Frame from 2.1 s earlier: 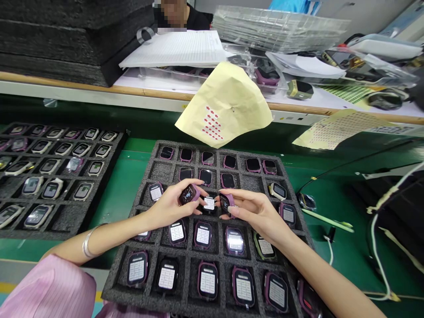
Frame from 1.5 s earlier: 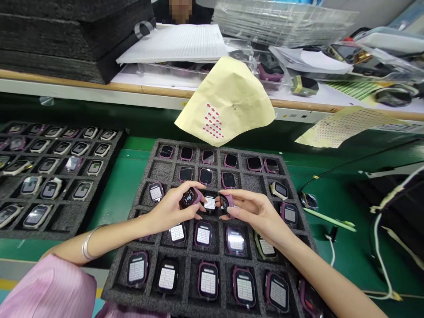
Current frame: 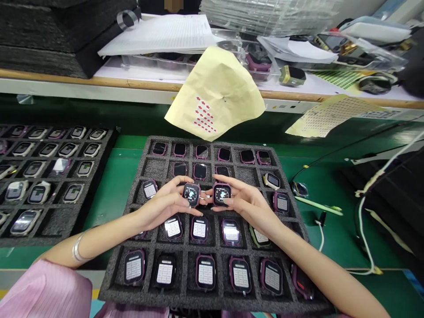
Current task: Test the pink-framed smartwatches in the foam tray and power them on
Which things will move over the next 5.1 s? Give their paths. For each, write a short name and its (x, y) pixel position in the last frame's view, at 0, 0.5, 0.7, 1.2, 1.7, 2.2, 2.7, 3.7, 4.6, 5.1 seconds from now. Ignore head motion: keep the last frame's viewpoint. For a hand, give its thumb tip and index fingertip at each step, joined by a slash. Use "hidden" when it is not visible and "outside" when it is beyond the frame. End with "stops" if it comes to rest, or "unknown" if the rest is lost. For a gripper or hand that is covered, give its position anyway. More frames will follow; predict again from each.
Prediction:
pink-framed smartwatch: (191, 194) (191, 195) (190, 195) (190, 194) (156, 157) (157, 169) stops
pink-framed smartwatch: (222, 194) (223, 195) (223, 197) (224, 196) (252, 171) (249, 175) hidden hidden hidden hidden
pink-framed smartwatch: (180, 170) (180, 170) (180, 170) (180, 170) (180, 170) (180, 170) (180, 170) (197, 171) (192, 177) (191, 179)
pink-framed smartwatch: (223, 171) (223, 171) (223, 171) (223, 171) (223, 171) (223, 171) (221, 172) (224, 178) stops
left hand: (189, 201)/(196, 182) (196, 199)/(194, 185) (197, 194)/(193, 185) (197, 194)/(193, 183) (167, 165)/(160, 145) (165, 174)/(166, 162) (168, 174)/(165, 164) (204, 164)/(204, 157) (200, 183)/(205, 166) (200, 185)/(206, 165)
right hand: (223, 198)/(214, 175) (221, 194)/(213, 177) (227, 189)/(215, 177) (228, 189)/(216, 176) (247, 177)/(247, 162) (235, 174)/(226, 164) (217, 174)/(219, 166) (226, 178)/(218, 164) (226, 187)/(218, 170) (225, 187)/(218, 171)

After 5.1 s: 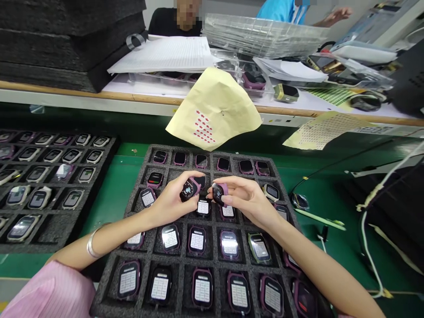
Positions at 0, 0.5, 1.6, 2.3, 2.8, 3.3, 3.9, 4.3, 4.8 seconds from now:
left hand: (198, 195)/(204, 175) (200, 193)/(204, 173) (202, 191)/(201, 171) (199, 192)/(205, 177) (204, 190)/(204, 180) (203, 196)/(200, 171) (197, 192)/(199, 180) (197, 197)/(203, 185) (200, 198)/(205, 183)
right hand: (222, 198)/(216, 181) (220, 198)/(214, 182) (224, 187)/(214, 173) (225, 190)/(219, 172) (226, 187)/(218, 173) (227, 186)/(218, 171) (224, 199)/(216, 182) (223, 200)/(216, 183) (222, 202)/(214, 184)

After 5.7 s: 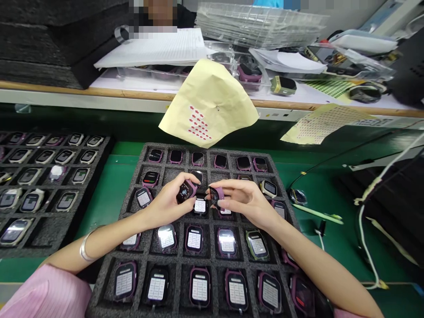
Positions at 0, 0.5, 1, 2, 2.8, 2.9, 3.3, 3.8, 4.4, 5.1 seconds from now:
pink-framed smartwatch: (186, 191) (192, 185) (193, 188) (184, 181) (182, 189) (182, 188) (180, 184) (183, 187) (183, 191) (185, 191)
pink-framed smartwatch: (216, 196) (218, 189) (220, 190) (219, 183) hidden hidden hidden hidden hidden hidden
pink-framed smartwatch: (197, 178) (197, 178) (197, 178) (197, 178) (212, 183) (208, 180) (206, 187) (205, 189) (208, 189) (203, 190)
left hand: (193, 196)/(199, 183) (194, 189)/(198, 172) (193, 192)/(202, 175) (190, 186)/(192, 167) (191, 194)/(195, 179) (190, 193)/(194, 177) (191, 189)/(192, 171) (192, 193)/(196, 176) (189, 195)/(197, 180) (192, 196)/(198, 181)
right hand: (219, 203)/(211, 186) (222, 187)/(211, 172) (222, 189)/(213, 170) (210, 188)/(206, 170) (205, 176)/(201, 170) (207, 177)/(202, 164) (208, 192)/(200, 174) (206, 197)/(198, 178) (208, 198)/(201, 180) (204, 201)/(198, 183)

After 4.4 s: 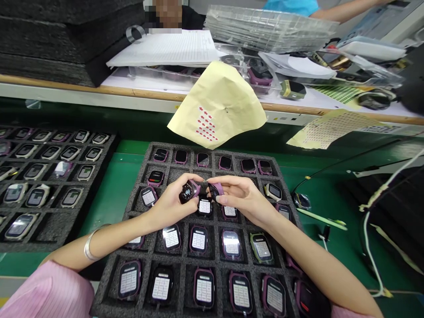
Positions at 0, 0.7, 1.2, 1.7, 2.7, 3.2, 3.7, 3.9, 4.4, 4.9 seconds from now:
left hand: (195, 196)/(203, 181) (198, 197)/(204, 182) (196, 196)/(202, 181) (200, 192)/(200, 169) (198, 189)/(199, 171) (194, 194)/(197, 180) stops
right hand: (215, 199)/(208, 181) (211, 202)/(205, 184) (213, 201)/(206, 183) (216, 185)/(207, 173) (219, 186)/(212, 168) (216, 195)/(208, 180) stops

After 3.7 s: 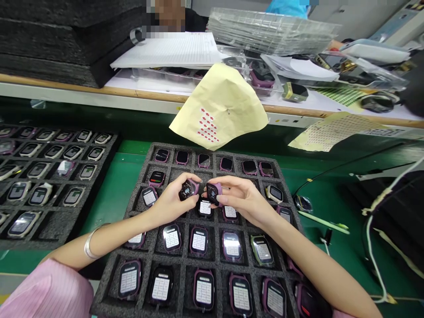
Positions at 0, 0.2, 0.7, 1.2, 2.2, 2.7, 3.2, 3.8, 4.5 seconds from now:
pink-framed smartwatch: (188, 190) (188, 190) (188, 189) (189, 188) (188, 187) (193, 184) (194, 185) (185, 176) (184, 206)
pink-framed smartwatch: (214, 193) (215, 192) (216, 192) (214, 192) (213, 193) (217, 187) (217, 188) (205, 179) (202, 189)
left hand: (195, 196)/(200, 183) (196, 195)/(201, 183) (194, 195)/(199, 184) (196, 195)/(201, 182) (199, 193)/(200, 175) (191, 184)/(199, 168) (194, 187)/(200, 169) (193, 182)/(191, 160) (192, 214)/(193, 188)
right hand: (217, 198)/(210, 181) (217, 198)/(210, 182) (218, 198)/(212, 183) (216, 197)/(210, 182) (218, 195)/(210, 181) (220, 187)/(212, 170) (219, 189)/(212, 170) (202, 191)/(200, 169) (211, 163)/(211, 162)

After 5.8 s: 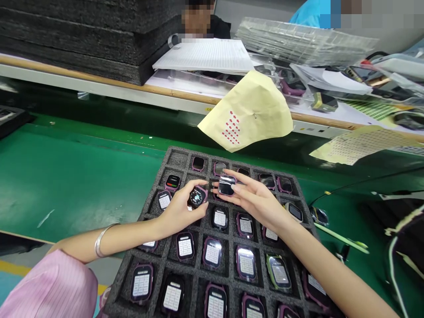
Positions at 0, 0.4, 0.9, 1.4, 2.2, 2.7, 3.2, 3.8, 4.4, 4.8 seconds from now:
pink-framed smartwatch: (196, 198) (197, 203) (199, 205) (199, 204) (200, 204) (200, 206) (202, 197) (204, 200) (193, 185) (197, 197)
pink-framed smartwatch: (227, 185) (225, 199) (224, 202) (225, 202) (223, 202) (224, 207) (228, 198) (229, 201) (213, 191) hidden
left hand: (206, 203)/(208, 183) (207, 207)/(210, 188) (205, 210)/(212, 193) (204, 210)/(214, 194) (205, 211)/(214, 197) (206, 212)/(215, 197) (206, 195)/(210, 183) (203, 201)/(212, 186) (196, 187)/(198, 168) (205, 198)/(206, 183)
right hand: (233, 185)/(223, 169) (230, 202)/(220, 185) (229, 207)/(220, 189) (229, 209)/(222, 189) (227, 211)/(218, 192) (228, 216)/(219, 195) (231, 200)/(223, 184) (232, 201)/(225, 186) (207, 203)/(207, 181) (198, 169)/(198, 167)

